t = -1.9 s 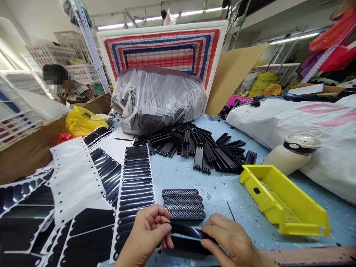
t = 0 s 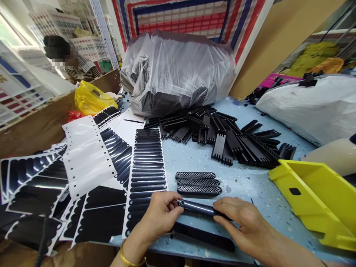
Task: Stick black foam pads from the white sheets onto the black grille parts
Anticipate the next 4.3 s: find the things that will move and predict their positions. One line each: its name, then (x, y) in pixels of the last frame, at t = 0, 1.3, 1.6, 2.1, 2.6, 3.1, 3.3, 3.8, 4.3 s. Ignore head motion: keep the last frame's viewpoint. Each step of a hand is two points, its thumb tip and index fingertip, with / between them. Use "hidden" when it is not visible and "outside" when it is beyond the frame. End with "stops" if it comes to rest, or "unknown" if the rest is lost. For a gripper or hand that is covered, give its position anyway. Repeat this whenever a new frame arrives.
left hand: (181, 209)/(186, 203) (182, 207)/(185, 203) (182, 200)/(181, 204) (181, 199)/(180, 206) (183, 199)/(180, 207) (184, 200)/(180, 208) (185, 200)/(180, 208) (186, 201)/(180, 208) (186, 204)/(185, 202)
right hand: (219, 213)/(215, 219) (219, 212)/(214, 219) (218, 213)/(214, 219) (216, 214)/(211, 216) (216, 215)/(209, 211) (216, 216)/(209, 209) (217, 215)/(210, 209) (218, 215)/(210, 208) (263, 213)/(259, 218)

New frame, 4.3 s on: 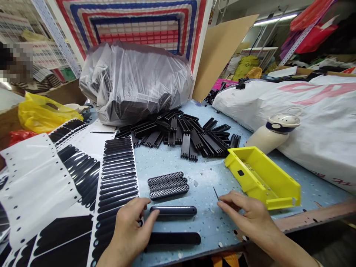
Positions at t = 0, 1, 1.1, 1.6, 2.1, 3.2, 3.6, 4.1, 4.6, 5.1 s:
black foam pad: (174, 211) (190, 212) (190, 211) (192, 216) (192, 218) (193, 221) (191, 217) (190, 217) (188, 217) (187, 216)
black grille part: (174, 214) (190, 214) (190, 214) (192, 218) (192, 220) (193, 223) (192, 219) (191, 220) (188, 220) (187, 219)
thin black pin tool: (216, 195) (200, 215) (200, 215) (200, 216) (200, 220) (197, 215) (207, 200) (205, 197) stops
left hand: (156, 208)/(155, 207) (187, 217)/(187, 220) (187, 216)/(187, 220) (188, 221)/(188, 226) (188, 225)/(187, 228) (189, 226)/(192, 230) (191, 224)/(192, 227) (190, 221)/(193, 225) (183, 224)/(191, 208) (182, 223)/(192, 203)
right hand: (218, 197)/(217, 202) (208, 215)/(205, 229) (207, 215)/(205, 230) (206, 215)/(202, 225) (206, 219)/(201, 227) (201, 217)/(203, 227) (209, 200)/(207, 206) (205, 211)/(198, 217) (195, 212)/(198, 221) (196, 210)/(201, 221)

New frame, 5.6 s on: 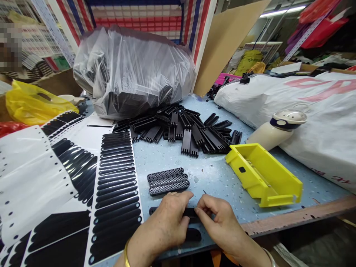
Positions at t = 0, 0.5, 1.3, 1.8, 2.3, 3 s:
black foam pad: (188, 212) (188, 213) (187, 213) (187, 213) (180, 212) (174, 210)
black grille part: (188, 215) (188, 216) (187, 216) (187, 216) (180, 215) (174, 214)
left hand: (182, 219)/(194, 200) (182, 219)/(194, 201) (182, 219)/(194, 202) (183, 218)/(194, 202) (172, 218)/(181, 201) (165, 204)/(161, 206)
right hand: (198, 205)/(202, 218) (199, 205)/(202, 220) (197, 207)/(203, 219) (198, 204)/(202, 216) (194, 206)/(200, 223) (185, 199)/(195, 218)

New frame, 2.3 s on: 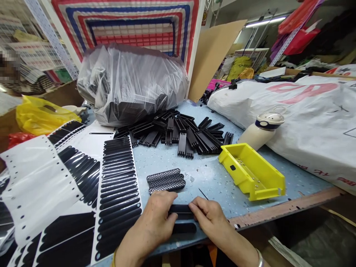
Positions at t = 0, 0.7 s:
left hand: (171, 215)/(179, 199) (163, 202)/(160, 205)
right hand: (190, 202)/(196, 218) (182, 197)/(191, 214)

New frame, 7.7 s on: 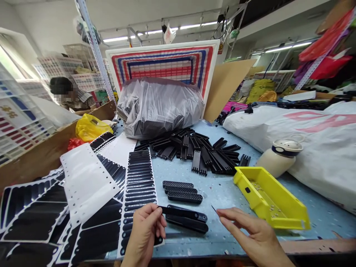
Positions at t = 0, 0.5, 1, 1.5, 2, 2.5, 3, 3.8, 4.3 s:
black foam pad: (181, 214) (184, 214) (204, 207) (200, 196) (189, 204) (186, 202) stops
black grille part: (185, 197) (185, 197) (185, 197) (185, 197) (185, 205) (184, 205) stops
left hand: (165, 206)/(162, 216) (172, 203)/(170, 214) (166, 206)/(169, 199) (167, 207)/(169, 203) (167, 205)/(169, 198) stops
right hand: (217, 219)/(211, 213) (200, 215)/(193, 219) (211, 213)/(207, 214) (207, 202)/(202, 201) (200, 206)/(197, 210) (197, 201)/(193, 207) (196, 200)/(192, 207) (195, 204)/(191, 209) (193, 202)/(192, 208)

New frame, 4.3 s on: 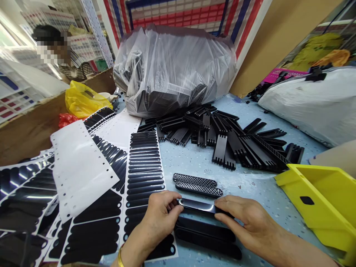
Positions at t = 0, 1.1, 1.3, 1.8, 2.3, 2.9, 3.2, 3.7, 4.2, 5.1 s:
left hand: (179, 205)/(185, 199) (180, 206)/(185, 200) (180, 206)/(185, 200) (180, 204)/(185, 201) (180, 205)/(185, 200) (179, 206)/(184, 200) (179, 206)/(184, 200) (179, 206)/(185, 201) (178, 196)/(184, 208) (184, 198)/(182, 201)

